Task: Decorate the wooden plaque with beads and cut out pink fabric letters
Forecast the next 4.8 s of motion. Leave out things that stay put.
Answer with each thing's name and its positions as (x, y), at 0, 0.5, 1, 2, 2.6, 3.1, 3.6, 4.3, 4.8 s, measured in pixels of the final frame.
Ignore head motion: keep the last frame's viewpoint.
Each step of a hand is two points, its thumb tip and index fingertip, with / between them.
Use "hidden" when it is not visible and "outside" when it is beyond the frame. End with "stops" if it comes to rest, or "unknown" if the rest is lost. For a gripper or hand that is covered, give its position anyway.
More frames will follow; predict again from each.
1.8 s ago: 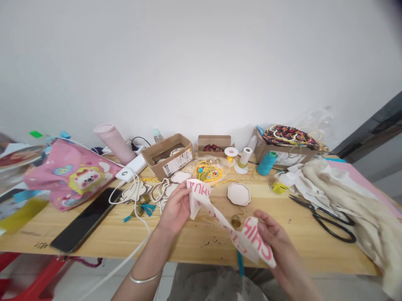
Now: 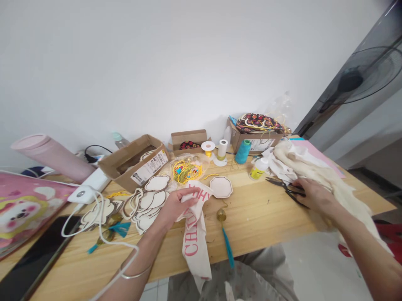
white fabric strip with pink letters: (196, 226) (199, 225) (202, 225) (218, 215) (221, 222) (209, 212) (210, 210) (215, 208) (216, 207)
black scissors: (288, 188) (299, 194) (291, 196) (266, 201) (264, 204) (257, 211) (261, 209) (271, 212) (271, 210)
left hand: (199, 200)/(199, 191) (200, 206)/(196, 180) (207, 210)/(202, 177) (209, 198)/(211, 200) (212, 217)/(220, 202) (193, 224)/(206, 194) (195, 198)/(213, 190) (199, 211)/(206, 207) (199, 202)/(202, 202)
right hand: (298, 194)/(292, 187) (307, 201)/(303, 190) unknown

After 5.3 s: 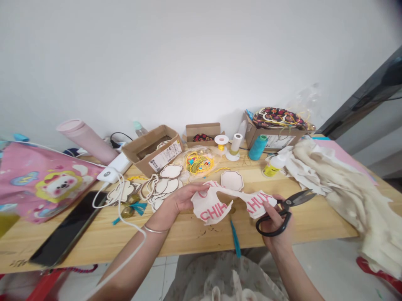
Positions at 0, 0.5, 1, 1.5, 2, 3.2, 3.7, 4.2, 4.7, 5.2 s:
white fabric strip with pink letters: (225, 196) (224, 193) (225, 187) (229, 186) (243, 195) (236, 198) (231, 199) stops
black scissors: (283, 209) (282, 208) (282, 208) (282, 208) (297, 208) (301, 210) (300, 208) (300, 209) (277, 201) (260, 196)
left hand: (210, 187)/(212, 188) (209, 184)/(213, 186) (201, 173)/(213, 175) (208, 184)/(206, 163) (216, 207)/(216, 189) (212, 210)/(204, 188) (211, 209)/(204, 187) (213, 206)/(204, 185) (214, 197)/(208, 179) (213, 196)/(212, 197)
right hand: (264, 202)/(273, 197) (265, 202)/(272, 196) (264, 201)/(273, 196) (265, 199)/(273, 192) (276, 202)/(285, 195) (278, 203)/(287, 196) (275, 201)/(284, 197) (275, 200)/(285, 197) unknown

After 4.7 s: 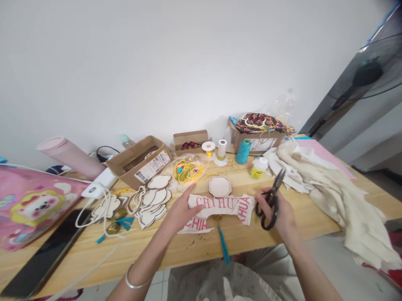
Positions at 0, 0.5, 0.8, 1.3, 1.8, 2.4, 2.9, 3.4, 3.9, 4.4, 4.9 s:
white fabric strip with pink letters: (220, 206) (218, 207) (212, 196) (209, 193) (216, 199) (219, 185) (214, 186) (216, 187) (215, 182) (205, 177) (208, 179)
black scissors: (262, 204) (247, 199) (256, 192) (253, 199) (258, 202) (247, 192) (239, 193) (242, 194) (244, 195) (245, 195) (249, 193)
brass bell with teal tassel: (218, 220) (218, 220) (218, 220) (218, 220) (213, 232) (205, 212) stops
left hand: (202, 205)/(196, 187) (200, 205)/(200, 205) (190, 192)/(190, 186) (221, 207)/(226, 205) (229, 208)/(226, 196) (218, 202)/(218, 187) (214, 196)/(213, 184) (216, 203)/(213, 193) (215, 193)/(213, 182) (201, 180)/(198, 189) (190, 172)/(196, 170)

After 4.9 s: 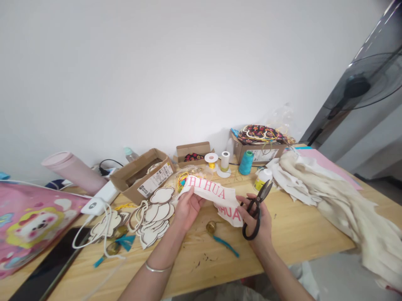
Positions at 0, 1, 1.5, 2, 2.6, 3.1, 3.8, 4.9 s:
white fabric strip with pink letters: (214, 192) (202, 191) (201, 184) (203, 184) (206, 184) (203, 184) (205, 183) (214, 186)
black scissors: (256, 207) (234, 187) (244, 189) (248, 190) (243, 193) stops
left hand: (196, 185)/(201, 183) (210, 198)/(208, 191) (215, 190)/(210, 182) unknown
right hand: (239, 206)/(247, 196) (220, 194)/(226, 181) (232, 188)/(239, 180) (235, 188)/(242, 181) (239, 194)/(241, 187) (235, 199)/(236, 190) stops

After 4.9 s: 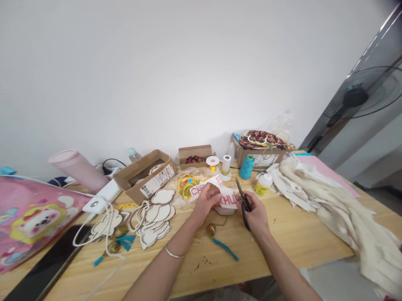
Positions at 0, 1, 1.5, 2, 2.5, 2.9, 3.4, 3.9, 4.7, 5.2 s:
white fabric strip with pink letters: (215, 188) (238, 204) (235, 205) (237, 203) stops
black scissors: (242, 199) (288, 215) (252, 201) (253, 188) (267, 196) (270, 233) (256, 221) (257, 224) (253, 221) (252, 222)
left hand: (223, 193)/(219, 185) (218, 190)/(219, 186) (225, 195)/(228, 198) (229, 202)/(230, 200) (228, 198)/(226, 192) (231, 203)/(227, 189) (235, 210)/(231, 190) (235, 210)/(230, 189) (236, 213)/(233, 190) (237, 217)/(235, 192)
right hand: (236, 201)/(239, 193) (276, 210)/(281, 202) (242, 198)/(245, 189) (244, 188)/(249, 180) (255, 196)/(256, 189) (261, 228)/(254, 238) (249, 219)/(253, 230) (246, 221)/(256, 234) (242, 218)/(247, 229) (240, 218)/(252, 229)

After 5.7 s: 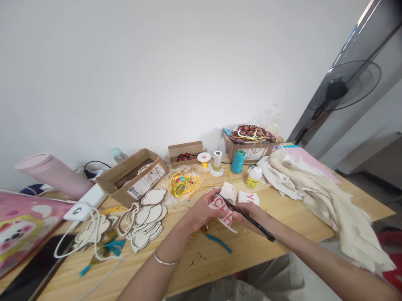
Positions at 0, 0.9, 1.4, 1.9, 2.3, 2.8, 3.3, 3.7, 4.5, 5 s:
white fabric strip with pink letters: (231, 197) (239, 201) (239, 203) (272, 118) (263, 130) stops
black scissors: (244, 216) (250, 217) (252, 205) (291, 115) (293, 131) (272, 152) (243, 179) (218, 191) (224, 188) (232, 190)
small fabric piece with pink letters CHIH: hidden hidden (215, 200) (201, 186) (198, 183) (215, 239) (206, 210) (215, 216) (212, 203) (214, 199)
brass bell with teal tassel: (205, 228) (205, 228) (205, 228) (205, 228) (205, 228) (205, 228) (205, 244) (216, 243) stops
left hand: (229, 215)/(229, 190) (228, 225)/(231, 194) (217, 202)/(217, 185) (198, 180)/(201, 179) (201, 183)/(199, 180) (212, 235)/(216, 238) (208, 211)/(211, 212) (218, 219)/(221, 217) (211, 202)/(209, 205) (214, 198)/(213, 196)
right hand: (229, 216)/(237, 220) (239, 212)/(245, 219) (255, 207)/(251, 202) (290, 119)/(288, 113) (291, 133)/(293, 129) unknown

